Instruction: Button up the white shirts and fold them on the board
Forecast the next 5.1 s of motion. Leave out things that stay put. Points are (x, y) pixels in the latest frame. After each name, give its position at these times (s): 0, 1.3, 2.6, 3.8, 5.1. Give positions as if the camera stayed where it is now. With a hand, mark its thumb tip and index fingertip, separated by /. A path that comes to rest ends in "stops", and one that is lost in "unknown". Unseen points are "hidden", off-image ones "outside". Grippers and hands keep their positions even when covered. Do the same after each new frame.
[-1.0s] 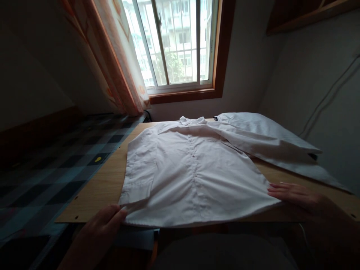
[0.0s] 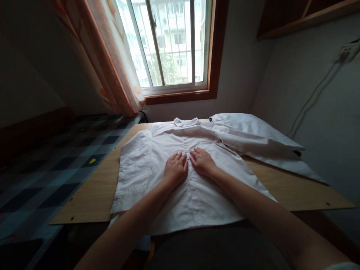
white long-sleeved shirt: (189, 167) (195, 170) (199, 178) (199, 176) (195, 180)
left hand: (187, 161)/(186, 154) (181, 194)/(179, 181) (195, 172)/(193, 160) (189, 150)/(188, 144) (181, 154)/(177, 147)
right hand: (191, 158)/(190, 151) (221, 184)/(219, 170) (212, 184)/(211, 170) (194, 155)/(195, 146) (195, 149)/(200, 143)

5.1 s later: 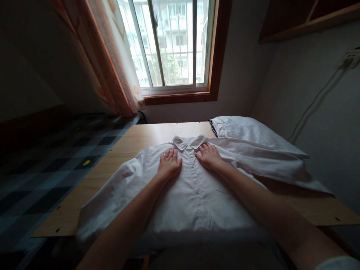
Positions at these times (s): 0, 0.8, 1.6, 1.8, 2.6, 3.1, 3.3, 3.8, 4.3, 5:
left hand: (180, 159)/(176, 151) (181, 158)/(175, 151) (173, 148)/(170, 142) (167, 148)/(166, 144) (179, 160)/(172, 154) (169, 158)/(164, 152) unknown
right hand: (195, 154)/(200, 147) (200, 146)/(206, 140) unknown

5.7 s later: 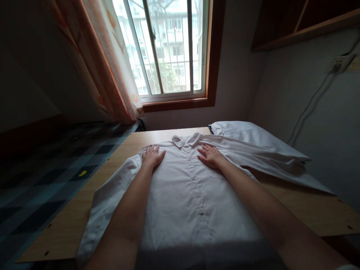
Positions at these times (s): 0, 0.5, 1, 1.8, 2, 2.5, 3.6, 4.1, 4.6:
white long-sleeved shirt: (196, 184) (195, 187) (194, 188) (195, 189) (196, 188) (194, 188) (193, 191) stops
left hand: (165, 150)/(158, 146) (149, 156)/(147, 157) (140, 203)/(132, 210) (174, 166)/(166, 173) (181, 150)/(179, 157) (168, 158)/(169, 159) (162, 157)/(161, 151) (145, 157)/(146, 156) (157, 163)/(155, 156)

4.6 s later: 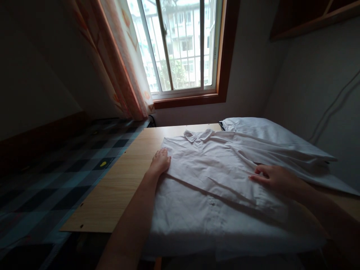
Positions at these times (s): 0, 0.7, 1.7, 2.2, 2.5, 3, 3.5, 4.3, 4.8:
left hand: (169, 157)/(167, 150) (173, 154)/(169, 149) (179, 155)/(176, 148) (176, 146)/(168, 141) (175, 144)/(168, 140) (175, 142)/(168, 137) (177, 153)/(172, 146) stops
right hand: (250, 177)/(257, 180) (253, 180)/(260, 184) (182, 172)/(183, 161) (182, 172)/(183, 160) unknown

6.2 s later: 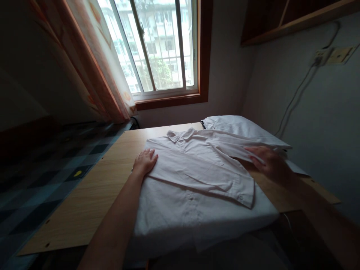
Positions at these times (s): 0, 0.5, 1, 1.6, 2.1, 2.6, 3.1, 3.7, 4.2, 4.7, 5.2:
left hand: (157, 155)/(154, 151) (156, 156)/(154, 151) (156, 156)/(154, 151) (156, 156)/(154, 151) (157, 155)/(155, 153) (156, 156)/(154, 152) (156, 154)/(158, 151) (158, 226)/(150, 201) (173, 217)/(166, 214) (136, 216)/(139, 207) (143, 204)/(141, 210)
right hand: (251, 156)/(244, 149) (251, 142)/(258, 148) (262, 144)/(274, 147) (189, 148)/(193, 151) (186, 159)/(183, 159) (220, 157)/(226, 160) (211, 180)/(221, 182) (170, 196)/(163, 197) (219, 160)/(212, 150) (226, 150)/(222, 147) (233, 152)/(230, 150)

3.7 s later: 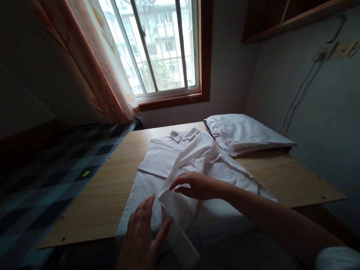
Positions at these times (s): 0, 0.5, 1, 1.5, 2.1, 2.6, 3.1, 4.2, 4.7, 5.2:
left hand: (166, 220)/(157, 197) (180, 212)/(172, 210) (144, 211)/(146, 203) (151, 201)/(149, 206) (134, 206)/(131, 213) (187, 153)/(186, 153) unknown
right hand: (176, 192)/(169, 193) (222, 158)/(215, 148) (229, 148)/(225, 145) (236, 149)/(233, 148) (234, 151)/(230, 150) (232, 151)/(228, 149) (232, 150)/(228, 149) (232, 149)/(229, 149) (232, 150)/(229, 149) (230, 146)/(223, 141)

